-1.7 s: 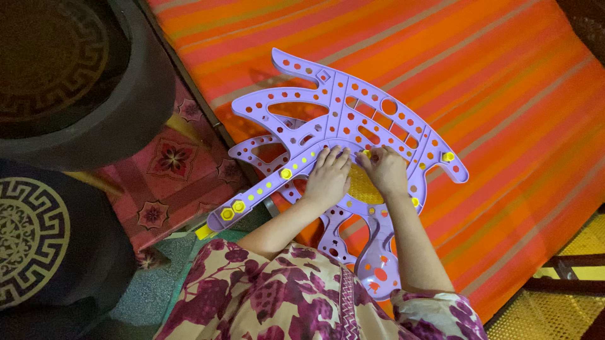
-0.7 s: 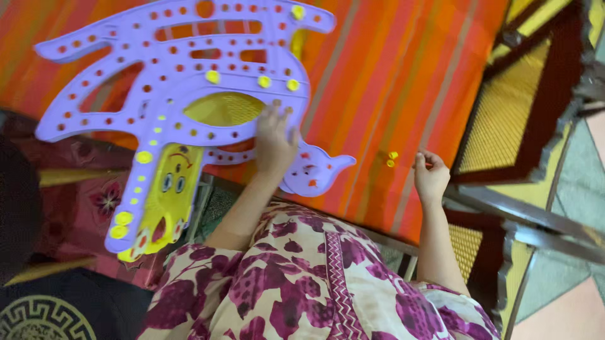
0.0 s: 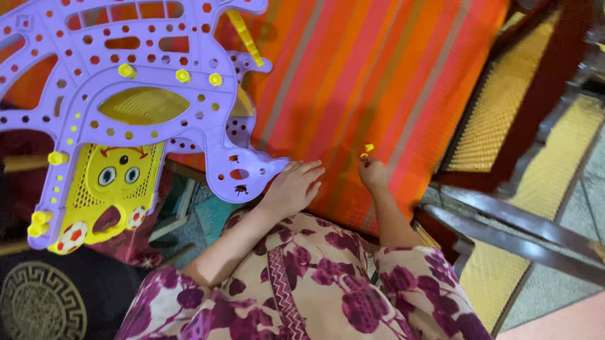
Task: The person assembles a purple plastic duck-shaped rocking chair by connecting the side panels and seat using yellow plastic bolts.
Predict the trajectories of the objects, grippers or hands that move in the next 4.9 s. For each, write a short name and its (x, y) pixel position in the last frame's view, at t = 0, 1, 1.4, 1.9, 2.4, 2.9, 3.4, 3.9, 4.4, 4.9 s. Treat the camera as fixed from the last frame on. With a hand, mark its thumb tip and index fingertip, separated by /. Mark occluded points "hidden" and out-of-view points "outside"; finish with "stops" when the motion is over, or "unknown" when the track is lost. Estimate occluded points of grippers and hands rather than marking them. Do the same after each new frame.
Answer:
purple duck rocking chair: (132, 94) (118, 109) (128, 87) (128, 87) (102, 103) (100, 105) (92, 126) (131, 33) (160, 18) (163, 30)
yellow plastic nut: (364, 157) (284, 142) (224, 131) (215, 146) (155, 175) (100, 201) hidden hidden hidden hidden
yellow plastic nut: (370, 147) (310, 120) (269, 133) (197, 158) hidden hidden hidden hidden hidden hidden
left hand: (318, 183)/(321, 168) (255, 171)/(250, 157) (211, 136)/(224, 126) (196, 146)/(207, 141) (78, 200)/(22, 218) (95, 202)/(85, 199) outside/(8, 105) (3, 97)/(12, 86) (147, 92)/(121, 74) (147, 71)/(143, 70)
right hand: (361, 162)/(364, 158) (313, 108)/(315, 107) (210, 146)/(204, 136) (214, 152)/(199, 136) (237, 169)/(250, 136) (237, 162)/(238, 152) (205, 105)/(201, 85) (226, 128)/(225, 93) (236, 107)/(238, 82) (260, 119)/(267, 108)

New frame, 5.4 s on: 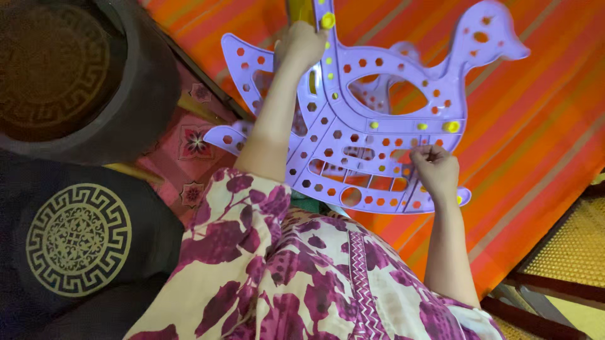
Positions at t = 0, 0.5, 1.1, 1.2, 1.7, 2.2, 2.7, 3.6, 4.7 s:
purple duck rocking chair: (364, 118) (347, 107) (340, 117) stops
yellow plastic nut: hidden hidden (357, 140) (358, 141) (370, 129) (367, 108) (357, 111) (359, 108) hidden
left hand: (327, 26)/(312, 43) (314, 79)/(311, 57) (358, 146)/(354, 120) (355, 149)/(353, 122) (354, 152)/(354, 124) (353, 150)/(347, 125) stops
right hand: (417, 154)/(415, 152) (397, 154)/(396, 148) (369, 151)/(374, 141) (356, 149)/(364, 134) (367, 130)/(372, 124) (368, 114)/(370, 97) (357, 115)/(357, 107) (354, 110)/(361, 105) (352, 111)/(360, 108)

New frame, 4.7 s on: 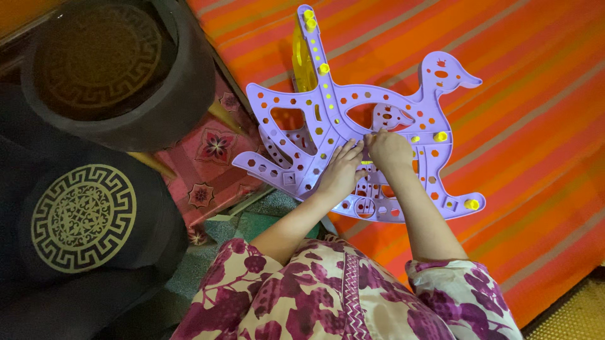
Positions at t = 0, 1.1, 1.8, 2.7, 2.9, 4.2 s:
yellow plastic nut: hidden (427, 150) (418, 130) (412, 142) (411, 144) (416, 143)
right hand: (370, 142)/(377, 141) (419, 151)/(429, 142) (411, 142)/(426, 140) (410, 144)/(425, 145) (415, 132)/(423, 146) (420, 138)/(426, 136)

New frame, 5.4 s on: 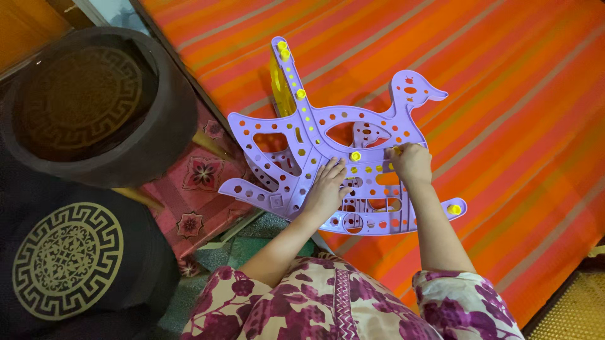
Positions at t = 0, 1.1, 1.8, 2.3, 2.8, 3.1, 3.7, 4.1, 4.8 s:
purple duck rocking chair: (340, 158) (340, 158) (358, 182) (370, 182) (419, 212) (420, 199) (420, 201) (414, 201) (414, 201)
yellow plastic nut: (395, 151) hidden (469, 240) stops
yellow plastic nut: (455, 210) (455, 210) (455, 210) (455, 210) outside hidden hidden hidden outside
left hand: (350, 190)/(345, 168) (343, 192)/(341, 170) (361, 214)/(362, 199) (379, 236)/(366, 203) (412, 267)/(406, 233) (416, 260)/(426, 227) (447, 324)/(472, 303) (449, 331)/(472, 311) (450, 328)/(475, 310)
right hand: (387, 151)/(396, 154) (391, 155)/(398, 164) (416, 238)/(425, 237) (427, 261)/(445, 259) (460, 303)/(476, 306) (491, 329)/(515, 339) outside outside outside

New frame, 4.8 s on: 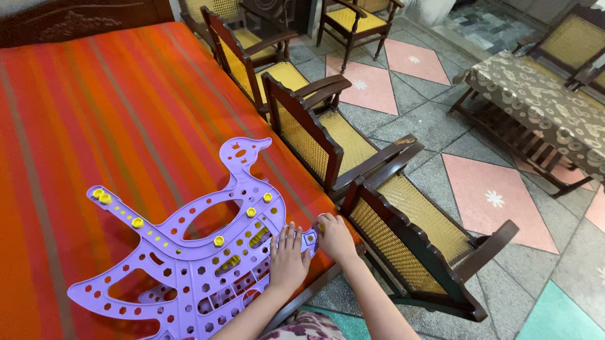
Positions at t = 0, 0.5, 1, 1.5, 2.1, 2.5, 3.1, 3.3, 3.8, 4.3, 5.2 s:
yellow plastic nut: (321, 228) (314, 216) (307, 205) hidden hidden hidden hidden hidden hidden hidden (288, 213)
left hand: (308, 250)/(297, 229) (311, 250)/(302, 227) (278, 242)/(269, 223) (263, 243)/(244, 223) (260, 245)/(243, 224) (260, 245)/(243, 224) (259, 245)/(244, 223) stops
right hand: (320, 232)/(317, 225) (322, 226)/(319, 222) (302, 199)/(295, 191) (258, 196)/(268, 189) (262, 199)/(258, 192) (257, 196)/(266, 181) (255, 197)/(261, 189) (260, 200)/(256, 194) (256, 199)/(259, 190) (255, 199)/(259, 189) (269, 186)/(261, 191)

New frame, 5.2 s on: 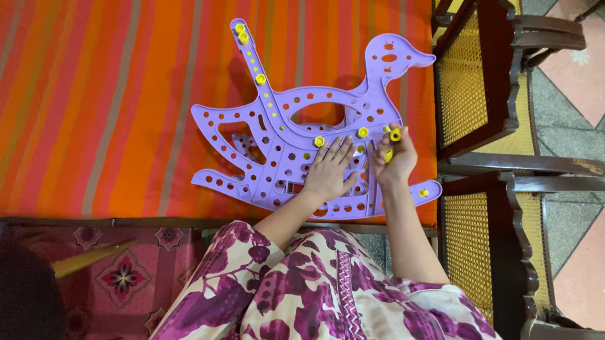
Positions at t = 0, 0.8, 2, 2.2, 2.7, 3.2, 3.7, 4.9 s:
purple duck rocking chair: (307, 143) (307, 143) (307, 143) (307, 143) (309, 142) (312, 141) (316, 134) (317, 132)
yellow plastic nut: (362, 132) (362, 132) (363, 130) (363, 130) hidden hidden hidden (363, 113)
yellow plastic nut: (389, 157) (393, 151) hidden hidden hidden (360, 145) hidden (370, 131)
left hand: (355, 175)/(352, 144) (354, 172)/(351, 141) (357, 172)/(352, 144) (357, 171)/(352, 141) (358, 170)/(352, 140) (350, 164)/(348, 144) (319, 152)/(309, 127) (321, 152)/(313, 128)
right hand: (405, 128)/(393, 128) (405, 125)/(399, 130) (356, 142)/(356, 132) (355, 139)/(353, 122) (354, 126)/(367, 123) (353, 137)/(355, 125) (363, 123)/(365, 117) (375, 108)/(368, 108)

